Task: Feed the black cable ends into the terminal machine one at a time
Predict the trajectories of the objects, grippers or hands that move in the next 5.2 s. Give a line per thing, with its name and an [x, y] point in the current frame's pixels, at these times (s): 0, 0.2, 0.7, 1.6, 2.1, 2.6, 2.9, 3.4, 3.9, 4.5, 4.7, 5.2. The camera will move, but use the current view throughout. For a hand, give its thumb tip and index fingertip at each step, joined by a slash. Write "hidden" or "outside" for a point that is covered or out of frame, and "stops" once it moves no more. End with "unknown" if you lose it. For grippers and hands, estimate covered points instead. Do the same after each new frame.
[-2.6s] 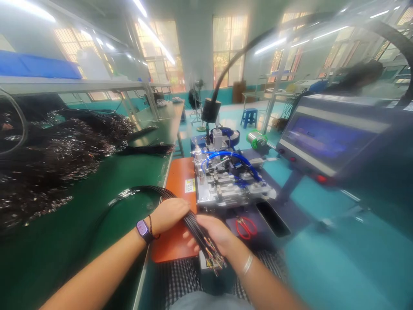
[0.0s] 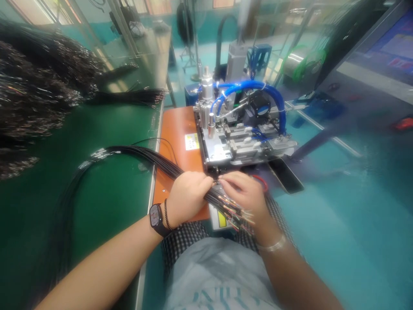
bundle of black cables: [134, 152] [141, 150] [150, 149] [153, 150] [151, 150] [153, 150] [156, 150] [158, 150] [158, 149] [153, 151] [149, 151] [134, 156]
single black cable: [159, 139] [164, 138] [172, 138] [172, 139] [169, 139] [170, 139] [173, 139] [174, 139] [175, 139] [169, 140] [166, 140] [158, 143]
left hand: [211, 184]/[207, 188] [212, 185]/[219, 179] [214, 183]/[220, 178] [213, 185]/[224, 178] [212, 183]/[216, 180] [213, 183]/[218, 181] [214, 184]/[223, 178] [216, 184]/[225, 178] [215, 185]/[225, 178] [211, 181]/[215, 181] [212, 182]/[213, 183] [204, 188]/[204, 191]
right hand: [224, 181]/[219, 182] [226, 180]/[222, 182] [229, 178]/[229, 183] [228, 176]/[228, 179] [227, 175]/[225, 174] [228, 178]/[228, 181] [230, 176]/[229, 179] [229, 177]/[229, 181] [229, 176]/[228, 179] [226, 174]/[226, 176] [226, 175]/[227, 177] [229, 180]/[227, 179]

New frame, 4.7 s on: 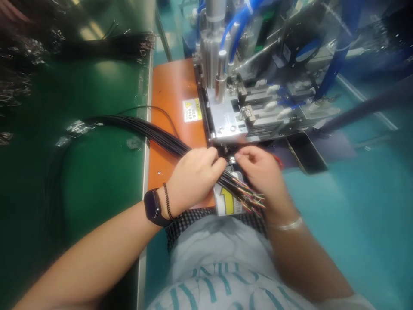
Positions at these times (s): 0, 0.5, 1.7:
bundle of black cables: [128, 123] [106, 132] [91, 140]
single black cable: [152, 107] [142, 111] [139, 119]
left hand: [217, 165]/[219, 165] [207, 172]/[208, 176] [200, 172]/[208, 163]
right hand: [235, 155]/[235, 158] [239, 161]/[236, 160] [292, 195]/[291, 183]

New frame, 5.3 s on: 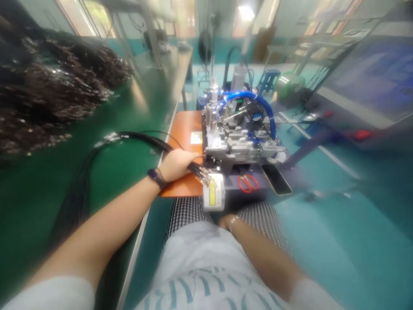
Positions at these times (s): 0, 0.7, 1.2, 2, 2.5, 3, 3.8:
bundle of black cables: [139, 136] [182, 124] [178, 123] [172, 122] [157, 124] [157, 128] [165, 128]
left hand: [194, 163]/[198, 159] [204, 165]/[202, 165] unknown
right hand: [212, 228]/[214, 225] [228, 217]/[225, 220] [226, 214]/[225, 217] [219, 163]/[211, 160] [215, 165]/[211, 162] [219, 163]/[217, 163] [223, 162]/[221, 165]

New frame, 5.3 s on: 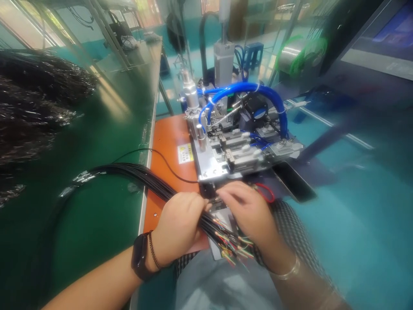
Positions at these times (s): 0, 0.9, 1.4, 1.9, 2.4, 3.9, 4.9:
bundle of black cables: [123, 169] [137, 164] [143, 163] [150, 163] [148, 165] [123, 170] [124, 165]
left hand: [206, 209]/[205, 210] [204, 202]/[217, 195] [206, 204]/[218, 196] [206, 205]/[222, 195] [206, 208]/[222, 195] [198, 218]/[206, 201] [197, 219]/[203, 207]
right hand: [220, 194]/[215, 200] [227, 195]/[227, 201] [228, 198]/[231, 201] [227, 190]/[225, 194] [226, 191]/[222, 191] [229, 195]/[226, 199] [224, 227]/[213, 222]

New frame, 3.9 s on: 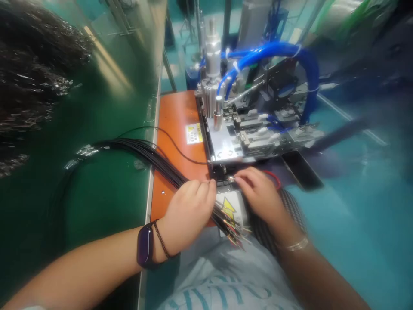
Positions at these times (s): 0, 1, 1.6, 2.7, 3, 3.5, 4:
bundle of black cables: [128, 146] [128, 141] [139, 140] [132, 141] [133, 142] [140, 140] [146, 140]
left hand: [205, 200]/[214, 184] [204, 201]/[210, 190] [213, 194]/[224, 179] [209, 185]/[208, 193] [211, 186]/[208, 196] [208, 184]/[221, 177] [213, 185]/[229, 178]
right hand: [237, 179]/[234, 183] [234, 210]/[224, 204] [238, 186]/[236, 185] [230, 186]/[226, 188] [230, 184]/[225, 188] [233, 178]/[233, 186] [236, 178]/[236, 184]

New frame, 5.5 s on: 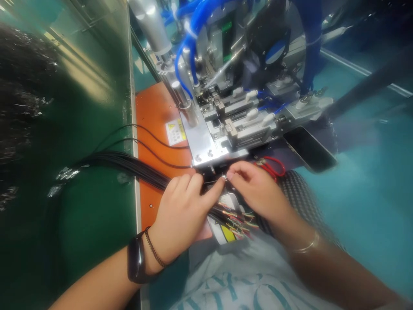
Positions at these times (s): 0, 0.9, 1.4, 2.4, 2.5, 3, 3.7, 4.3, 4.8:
bundle of black cables: [110, 159] [108, 161] [98, 161] [101, 160] [101, 159] [102, 160] [108, 159] [111, 158] [115, 158]
left hand: [200, 200]/[222, 179] [203, 193]/[209, 188] [198, 211]/[203, 186] [206, 199]/[211, 185] [206, 196]/[208, 187] [204, 199]/[211, 189] [203, 192]/[217, 181] [204, 193]/[218, 180] [205, 194]/[222, 179]
right hand: [229, 174]/[228, 178] [228, 175]/[228, 179] [229, 207]/[215, 202] [231, 188]/[227, 189] [226, 193]/[220, 194] [221, 184]/[215, 191] [230, 178]/[232, 185] [230, 177]/[228, 179] [230, 176]/[228, 179]

